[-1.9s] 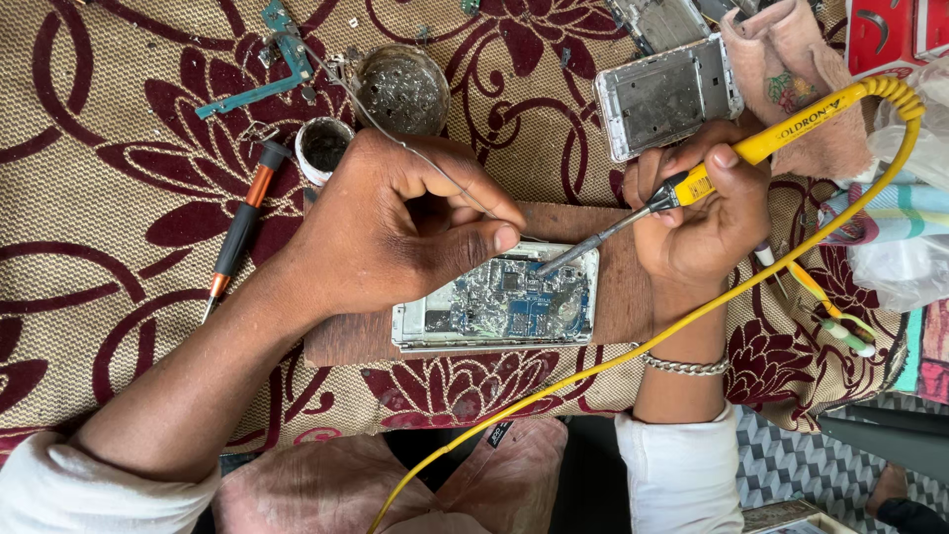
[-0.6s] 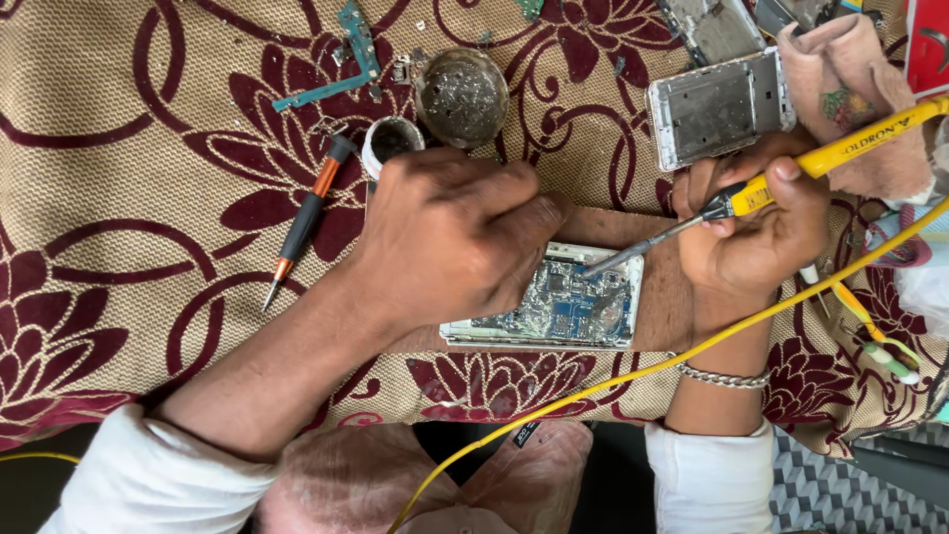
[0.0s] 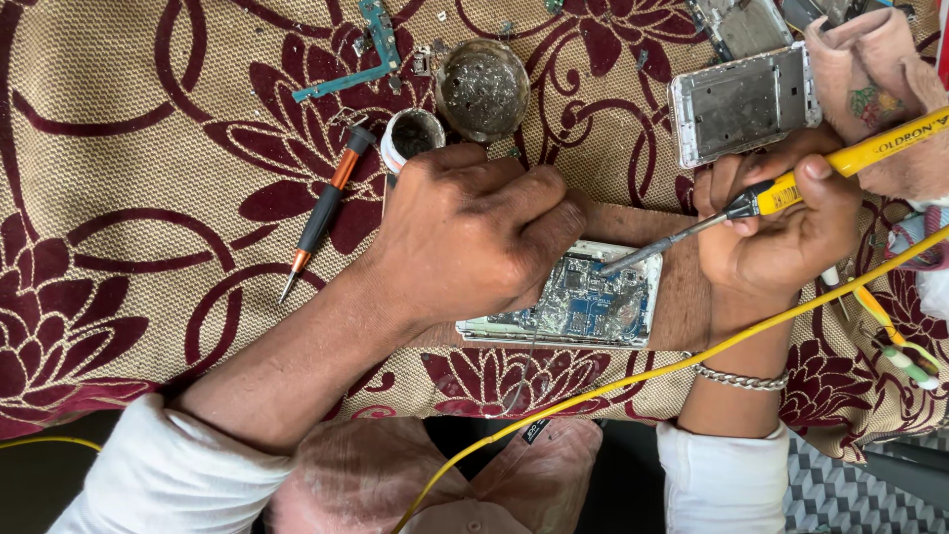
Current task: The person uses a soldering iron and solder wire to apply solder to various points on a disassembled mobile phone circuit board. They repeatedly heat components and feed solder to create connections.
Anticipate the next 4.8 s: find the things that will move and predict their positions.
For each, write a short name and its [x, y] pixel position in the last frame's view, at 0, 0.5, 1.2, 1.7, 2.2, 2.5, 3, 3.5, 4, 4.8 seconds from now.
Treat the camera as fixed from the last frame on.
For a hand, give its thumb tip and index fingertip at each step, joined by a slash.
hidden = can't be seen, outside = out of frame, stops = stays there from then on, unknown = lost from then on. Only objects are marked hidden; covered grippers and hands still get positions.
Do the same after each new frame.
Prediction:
yellow soldering iron: [780, 193] [767, 198] [762, 197] [757, 195] [761, 198] [761, 195] [759, 195] [761, 195] [758, 197] [751, 196]
thin solder wire: hidden [419, 231] [410, 188] [413, 195] [414, 198] [412, 196] [412, 195] [412, 194] [408, 198] [419, 227]
left hand: [541, 238]/[553, 221] [544, 188]/[553, 182] [559, 190]/[560, 180] [552, 198]/[552, 185] [550, 197]/[555, 188] [551, 192]/[553, 188] [552, 190]/[556, 185] [551, 192]/[556, 186] [543, 202]/[548, 190] [533, 214]/[541, 207]
right hand: [823, 163]/[768, 197] [809, 169]/[757, 200] [811, 168]/[763, 199] [806, 167]/[756, 198] [805, 166]/[754, 200] [807, 164]/[755, 200] [808, 161]/[757, 197] [810, 162]/[755, 198] [809, 164]/[757, 199] [793, 167]/[745, 194]

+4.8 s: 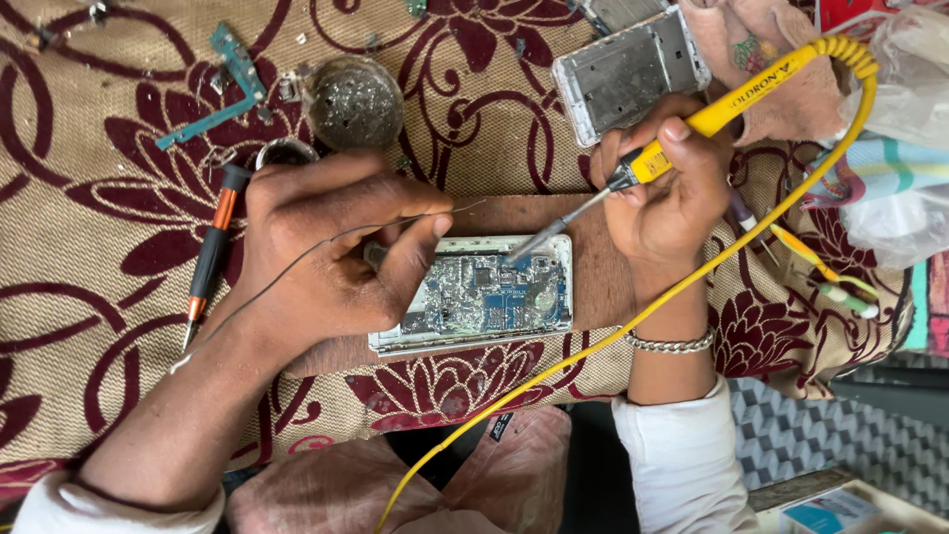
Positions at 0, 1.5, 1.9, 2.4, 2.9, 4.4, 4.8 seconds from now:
yellow soldering iron: [649, 163] [620, 162] [620, 164] [622, 170] [628, 177] [638, 175] [635, 176]
thin solder wire: [314, 248] [273, 241] [270, 235] [276, 226] [279, 220] [275, 212] [285, 212]
left hand: [432, 216]/[437, 208] [377, 211]/[371, 207] [378, 208]/[371, 200] [385, 201]/[382, 193] [388, 194]/[381, 189] [398, 194]/[395, 188] [408, 194]/[405, 189]
right hand: [680, 130]/[645, 163] [641, 125]/[615, 152] [643, 129]/[614, 151] [646, 138]/[620, 159] [654, 145]/[623, 167] [671, 146]/[631, 177] [667, 149]/[625, 177]

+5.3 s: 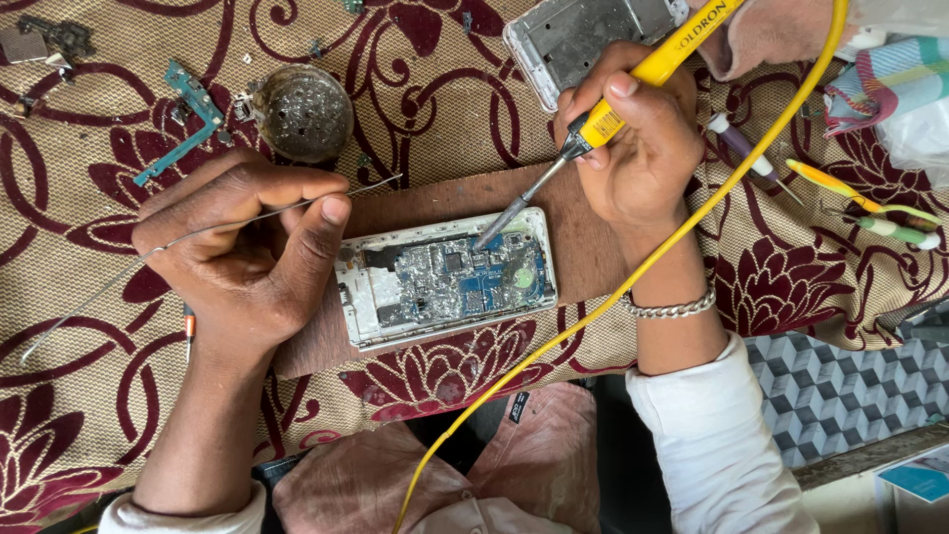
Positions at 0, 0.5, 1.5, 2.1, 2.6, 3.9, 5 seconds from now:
yellow soldering iron: [602, 125] [610, 125] [619, 120] [624, 119] [616, 120] stops
left hand: [333, 192]/[327, 184] [338, 188]/[333, 184] [338, 189]/[331, 184] [339, 186]/[334, 182] [340, 188]/[334, 183] [347, 187]/[342, 179] [354, 188]/[349, 183]
right hand: [629, 84]/[593, 128] [638, 85]/[606, 121] [653, 79]/[618, 120] [657, 76]/[618, 124] [648, 76]/[614, 120] stops

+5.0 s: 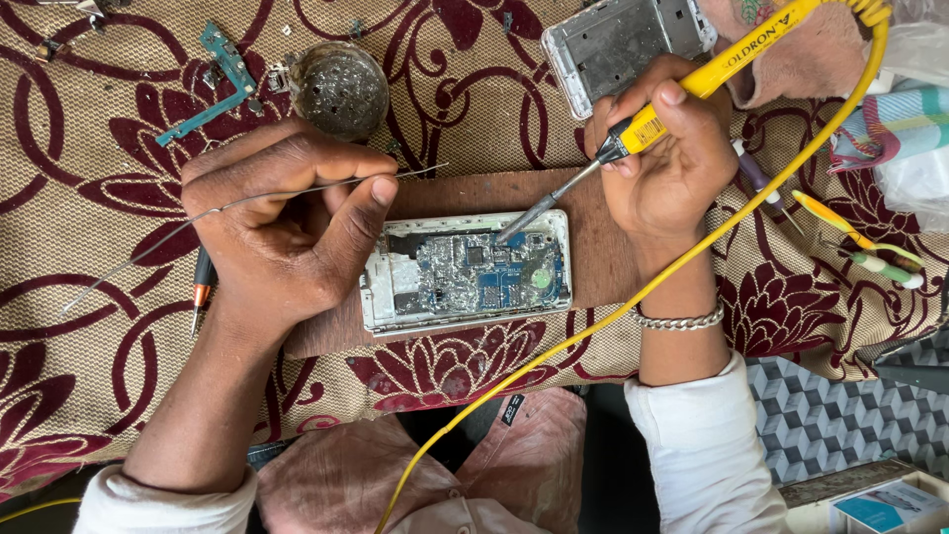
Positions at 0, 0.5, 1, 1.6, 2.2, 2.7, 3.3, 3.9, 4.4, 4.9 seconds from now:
thin solder wire: [245, 200] [243, 201] [262, 218] [370, 279] [375, 274] stops
left hand: [388, 170]/[384, 166] [388, 175]/[383, 167] [394, 182]/[392, 183] [432, 265]/[462, 258] [439, 258]/[459, 257] [443, 259]/[461, 253] stops
right hand: [679, 94]/[640, 135] [679, 94]/[643, 135] [684, 90]/[640, 133] [692, 93]/[654, 129] [695, 91]/[657, 125] [686, 94]/[649, 130] stops

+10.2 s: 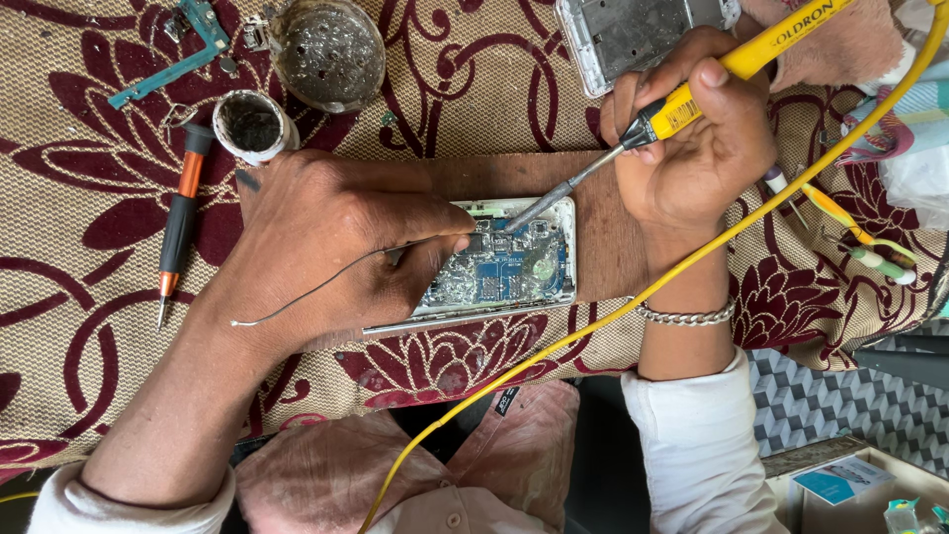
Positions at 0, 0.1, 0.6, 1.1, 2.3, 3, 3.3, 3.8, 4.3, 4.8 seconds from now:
thin solder wire: [359, 260] [358, 259] [355, 258] [354, 260] [329, 251] stops
left hand: [437, 241]/[457, 238] [432, 243]/[456, 239] [442, 244]/[460, 234] [438, 241]/[459, 231] [434, 227]/[451, 216] [439, 227]/[449, 213] [432, 229]/[449, 211] [440, 226]/[453, 210] stops

